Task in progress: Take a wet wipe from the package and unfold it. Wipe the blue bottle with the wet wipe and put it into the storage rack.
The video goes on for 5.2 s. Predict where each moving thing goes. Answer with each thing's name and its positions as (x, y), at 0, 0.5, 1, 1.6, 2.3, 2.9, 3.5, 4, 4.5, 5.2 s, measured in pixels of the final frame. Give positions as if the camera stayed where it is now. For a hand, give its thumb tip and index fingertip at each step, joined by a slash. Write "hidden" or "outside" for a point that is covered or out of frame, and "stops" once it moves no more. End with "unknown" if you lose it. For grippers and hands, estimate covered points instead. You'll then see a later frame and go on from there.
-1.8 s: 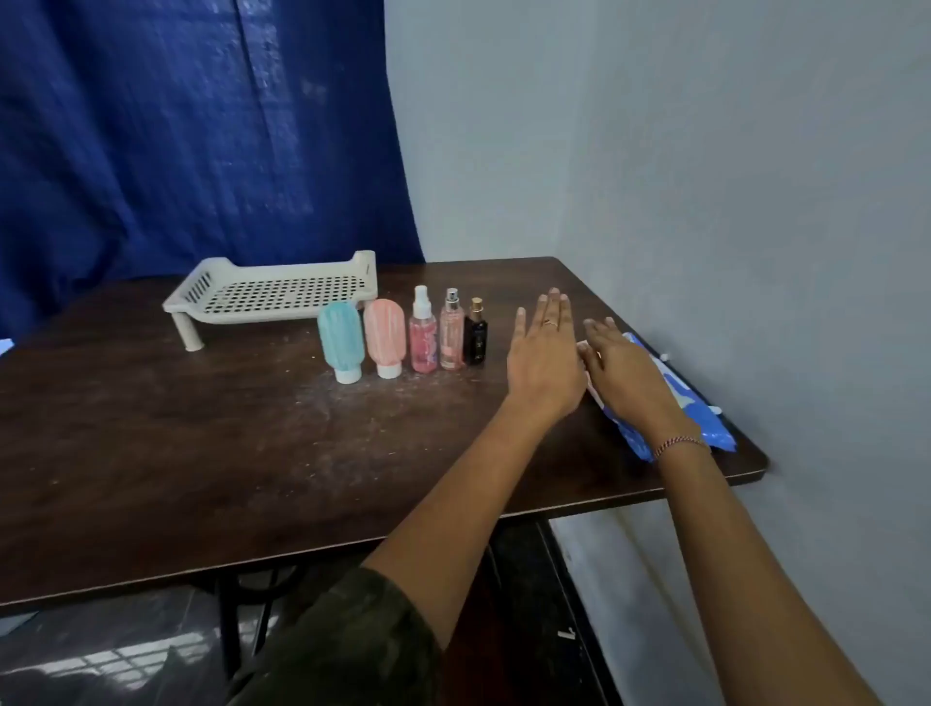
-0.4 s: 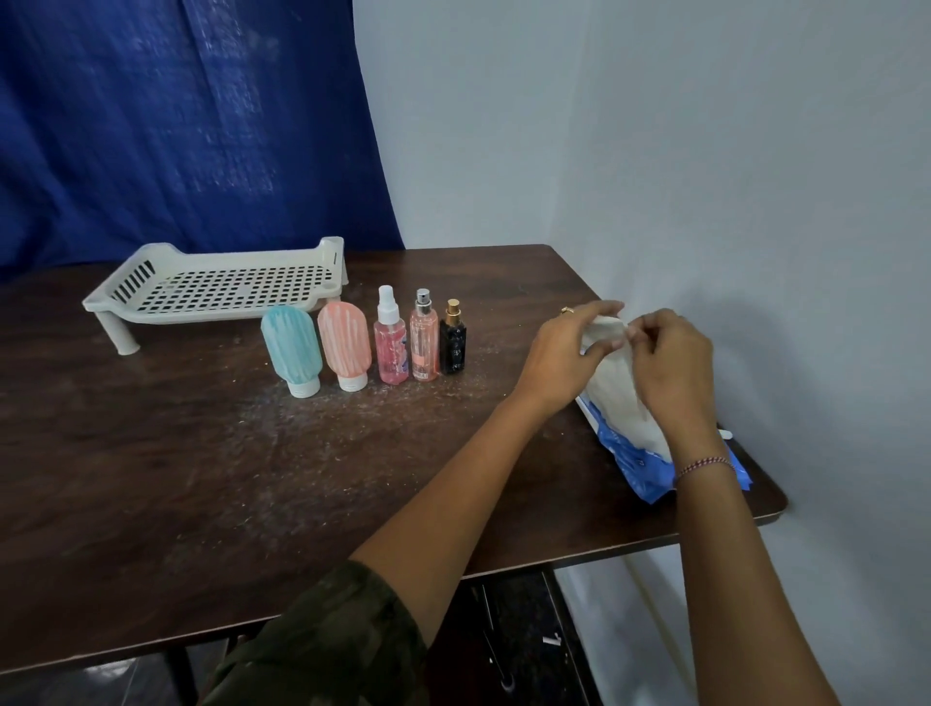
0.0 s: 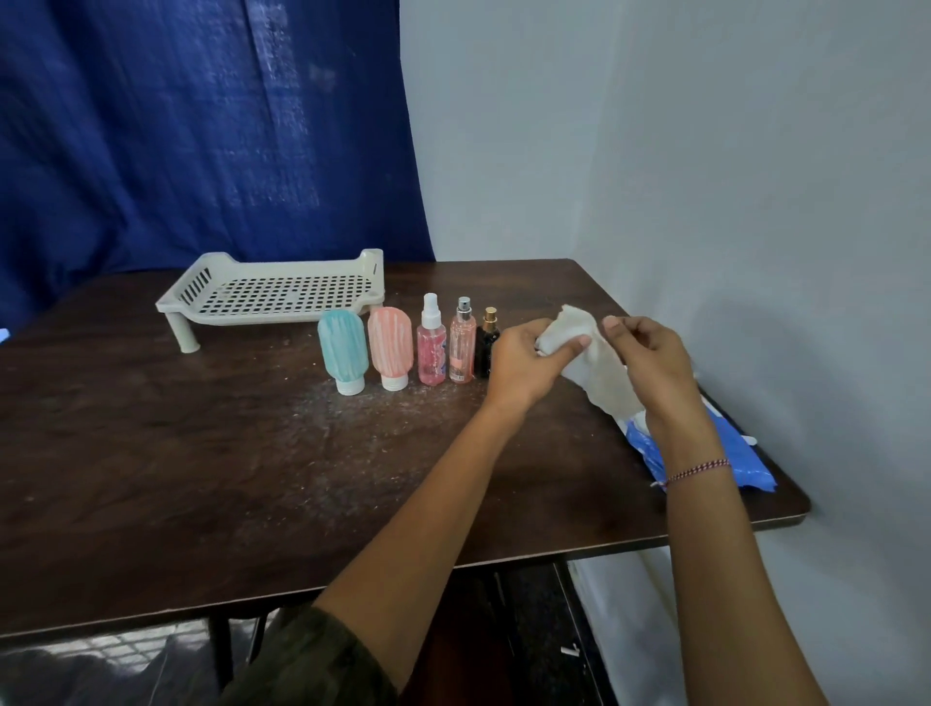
white wet wipe: (594, 360) (460, 385) (380, 392) (356, 378) (361, 330) (365, 353) (338, 317) (348, 332) (329, 330) (329, 333)
blue squeeze bottle with white cap: (343, 349) (343, 349) (343, 349) (343, 349) (341, 350) (350, 352) (336, 352) (319, 356) (326, 370) (325, 369)
left hand: (585, 338)/(573, 341) (433, 360)/(415, 343) (387, 381)/(367, 369) (337, 370)/(340, 360) (313, 336)/(304, 315) (329, 335)/(321, 309) (314, 329)/(308, 310) (301, 333)/(288, 298) (315, 340)/(311, 311) (313, 338)/(304, 321)
right hand: (605, 318)/(598, 326) (482, 392)/(492, 371) (401, 371)/(417, 338) (347, 376)/(385, 349) (370, 345)/(384, 349) (364, 363)/(374, 365) (328, 321)/(343, 301) (342, 334)/(347, 296) (334, 334)/(330, 305) (341, 342)/(329, 309)

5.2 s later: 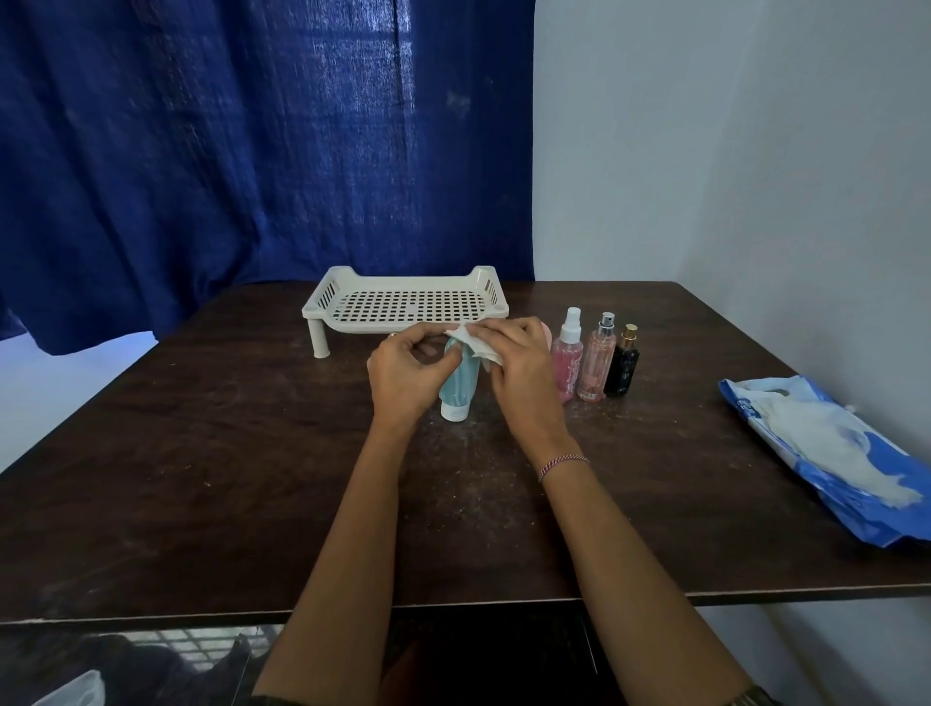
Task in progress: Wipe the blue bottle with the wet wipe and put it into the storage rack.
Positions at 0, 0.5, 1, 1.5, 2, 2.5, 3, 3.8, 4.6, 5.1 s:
white wet wipe: (476, 342) (458, 340) (476, 329) (458, 331) (453, 335) (461, 335) (470, 342) (472, 355) (462, 365) (458, 381)
left hand: (460, 346)/(450, 330) (452, 346)/(443, 328) (455, 345)/(445, 310) (460, 347)/(446, 306) (447, 340)/(452, 323) (460, 343)/(465, 320) (462, 347)/(473, 320) (464, 342)/(467, 318) (464, 340)/(454, 314) (454, 336)/(446, 312)
right hand: (486, 352)/(478, 318) (475, 353)/(458, 321) (499, 342)/(484, 311) (483, 349)/(468, 320) (468, 346)/(463, 318) (475, 349)/(468, 328) (483, 358)/(477, 333) (478, 370)/(471, 350) (467, 381)/(459, 361) (464, 391)/(455, 370)

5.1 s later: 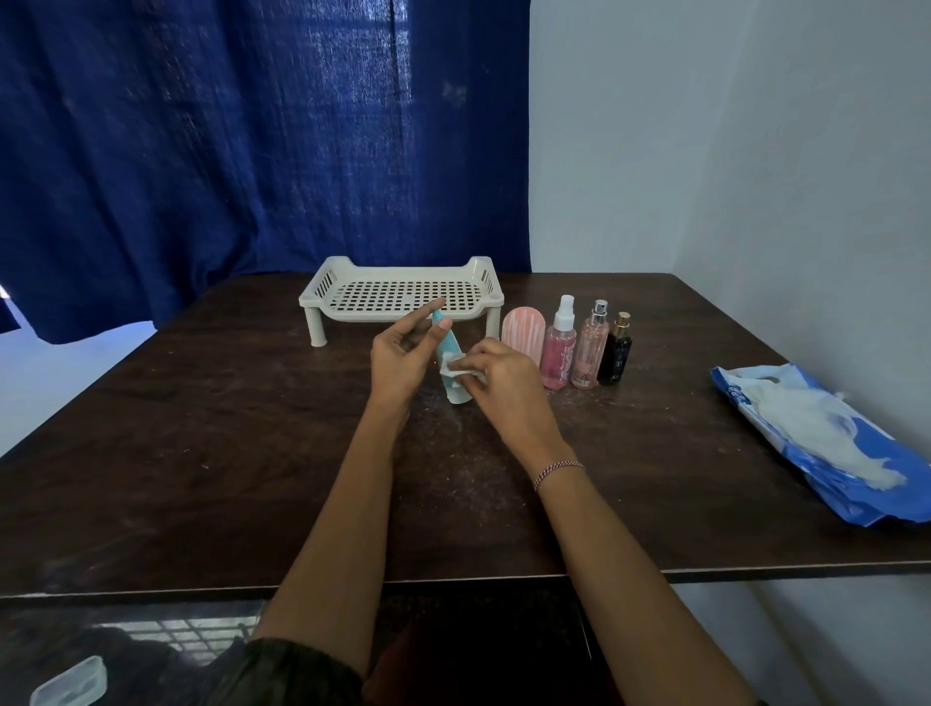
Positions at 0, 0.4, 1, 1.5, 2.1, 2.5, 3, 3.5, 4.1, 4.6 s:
white wet wipe: (452, 367) (452, 367) (448, 376) (444, 379) (452, 378) (449, 375) (458, 370) (463, 361) (456, 353) (456, 339)
left hand: (449, 323)/(441, 299) (446, 321)/(439, 299) (435, 321)/(437, 299) (427, 320)/(434, 300) (420, 319)/(444, 305) (425, 320)/(454, 308) (430, 320)/(457, 307) (433, 321)/(461, 307) (439, 323)/(468, 310) (442, 325)/(471, 309)
right hand: (458, 377)/(450, 357) (454, 378)/(448, 362) (452, 385)/(448, 369) (450, 388)/(443, 371) (452, 384)/(450, 369) (447, 383)/(445, 368) (456, 375)/(456, 360) (462, 366)/(463, 352) (461, 361)/(456, 346) (463, 354)/(458, 333)

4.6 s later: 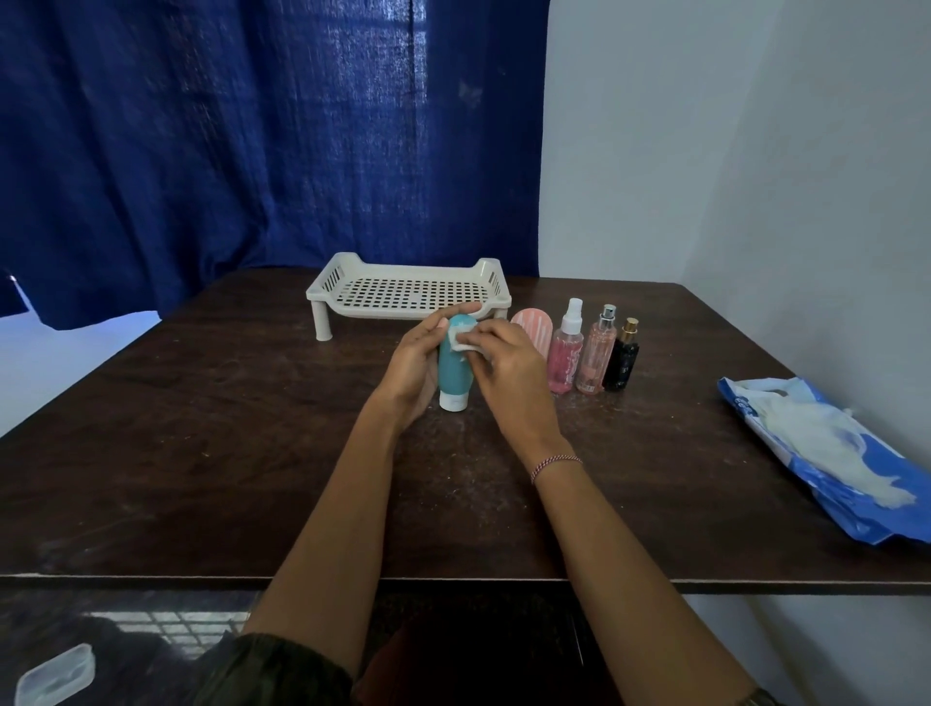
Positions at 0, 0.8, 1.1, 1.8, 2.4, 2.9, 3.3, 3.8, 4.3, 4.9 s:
white wet wipe: (463, 338) (466, 328) (460, 324) (463, 324) (474, 328) (469, 348) (474, 339) (464, 368) (460, 376) (469, 337)
left hand: (449, 323)/(479, 309) (456, 327)/(484, 309) (457, 329)/(477, 310) (458, 324)/(466, 326) (445, 323)/(467, 318) (431, 319)/(461, 312) (439, 319)/(467, 315) (426, 314)/(454, 311) (424, 313)/(452, 311) (446, 322)/(472, 320)
right hand: (469, 353)/(464, 332) (478, 345)/(474, 321) (471, 352)/(465, 319) (478, 347)/(471, 315) (481, 342)/(482, 315) (469, 356)/(470, 335) (473, 346)/(473, 325) (462, 372)/(464, 357) (459, 379)/(458, 364) (469, 341)/(473, 325)

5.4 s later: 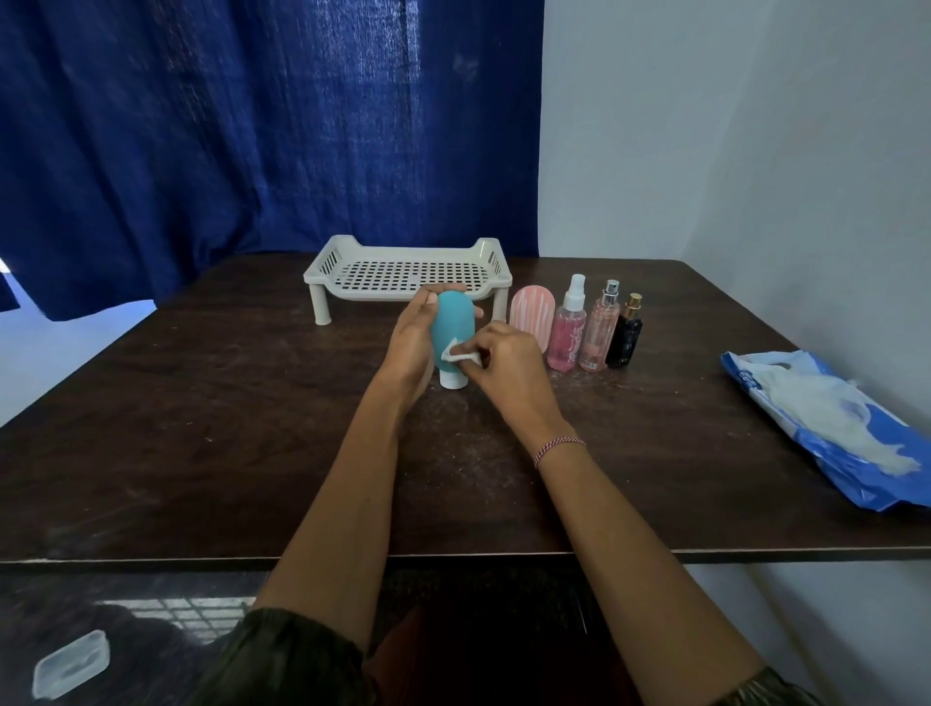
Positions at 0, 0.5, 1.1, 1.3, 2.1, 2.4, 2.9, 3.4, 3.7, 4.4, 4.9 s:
white wet wipe: (457, 352) (467, 345) (469, 328) (467, 342) (462, 356) (456, 355) (455, 343) (454, 334) (461, 335) stops
blue squeeze bottle with white cap: (452, 335) (452, 339) (450, 340) (448, 339) (446, 329) (440, 326) (443, 319) stops
left hand: (433, 296)/(464, 294) (437, 296)/(467, 295) (436, 297)/(463, 296) (429, 298)/(455, 298) (466, 327)/(435, 284) (446, 313)/(429, 302) (437, 306)/(440, 292) (445, 305)/(460, 296) (438, 306)/(457, 296) (434, 305)/(456, 301) (426, 301)/(452, 297)
right hand: (456, 357)/(461, 343) (464, 347)/(466, 330) (475, 333)/(475, 315) (471, 348)/(470, 331) (464, 357)/(460, 345) (460, 360)/(454, 346) (461, 350)/(455, 333) (459, 345)/(453, 325) (462, 341)/(461, 323) (468, 339)/(462, 313) (470, 341)/(466, 321)

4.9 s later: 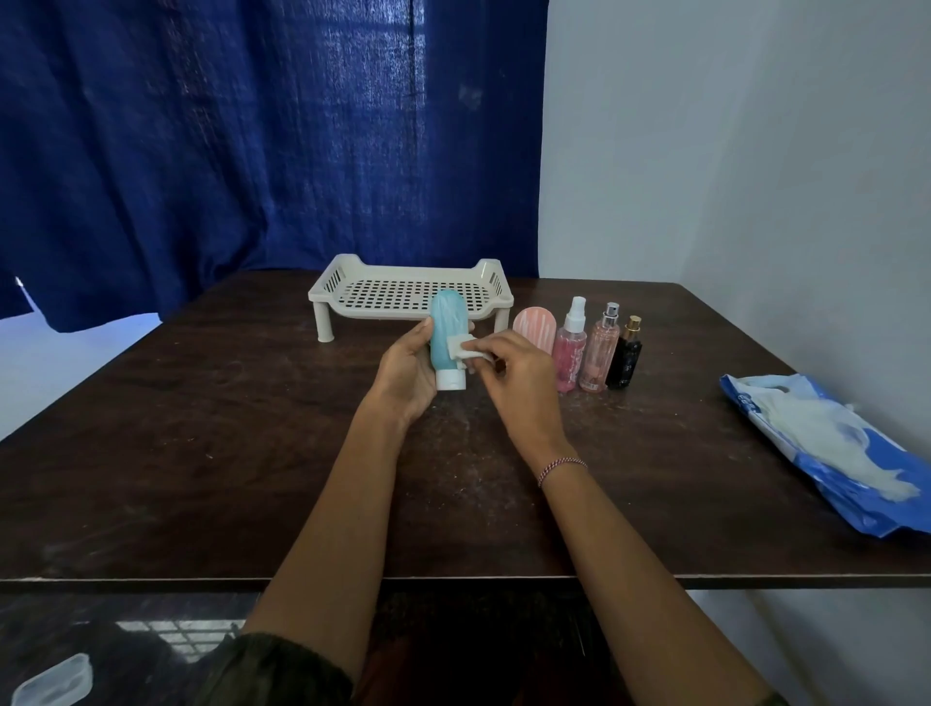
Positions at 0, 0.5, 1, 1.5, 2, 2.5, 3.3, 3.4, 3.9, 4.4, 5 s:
white wet wipe: (464, 348) (462, 353) (458, 354) (449, 355) (455, 353) (455, 356) (456, 345) (451, 349) (477, 331) (461, 344) (465, 333)
blue squeeze bottle with white cap: (449, 336) (448, 339) (452, 342) (453, 346) (455, 344) (458, 347) (459, 352) (458, 352) (469, 362) (464, 357) (465, 372)
left hand: (430, 321)/(455, 317) (429, 321)/(454, 319) (439, 328)/(463, 325) (443, 333)/(466, 324) (448, 329)/(471, 322) (451, 329)/(476, 323) (453, 334)/(477, 322) (452, 335)/(478, 321) (462, 340)/(489, 326) (458, 337)/(487, 323) (465, 346)/(491, 332)
right hand: (472, 361)/(469, 341) (471, 361)/(465, 343) (471, 366)/(461, 346) (457, 365)/(454, 353) (455, 368)/(451, 348) (458, 365)/(455, 345) (468, 358)/(460, 340) (465, 361)/(457, 342) (490, 343)/(488, 321) (475, 351)/(470, 333) (475, 346)/(470, 326)

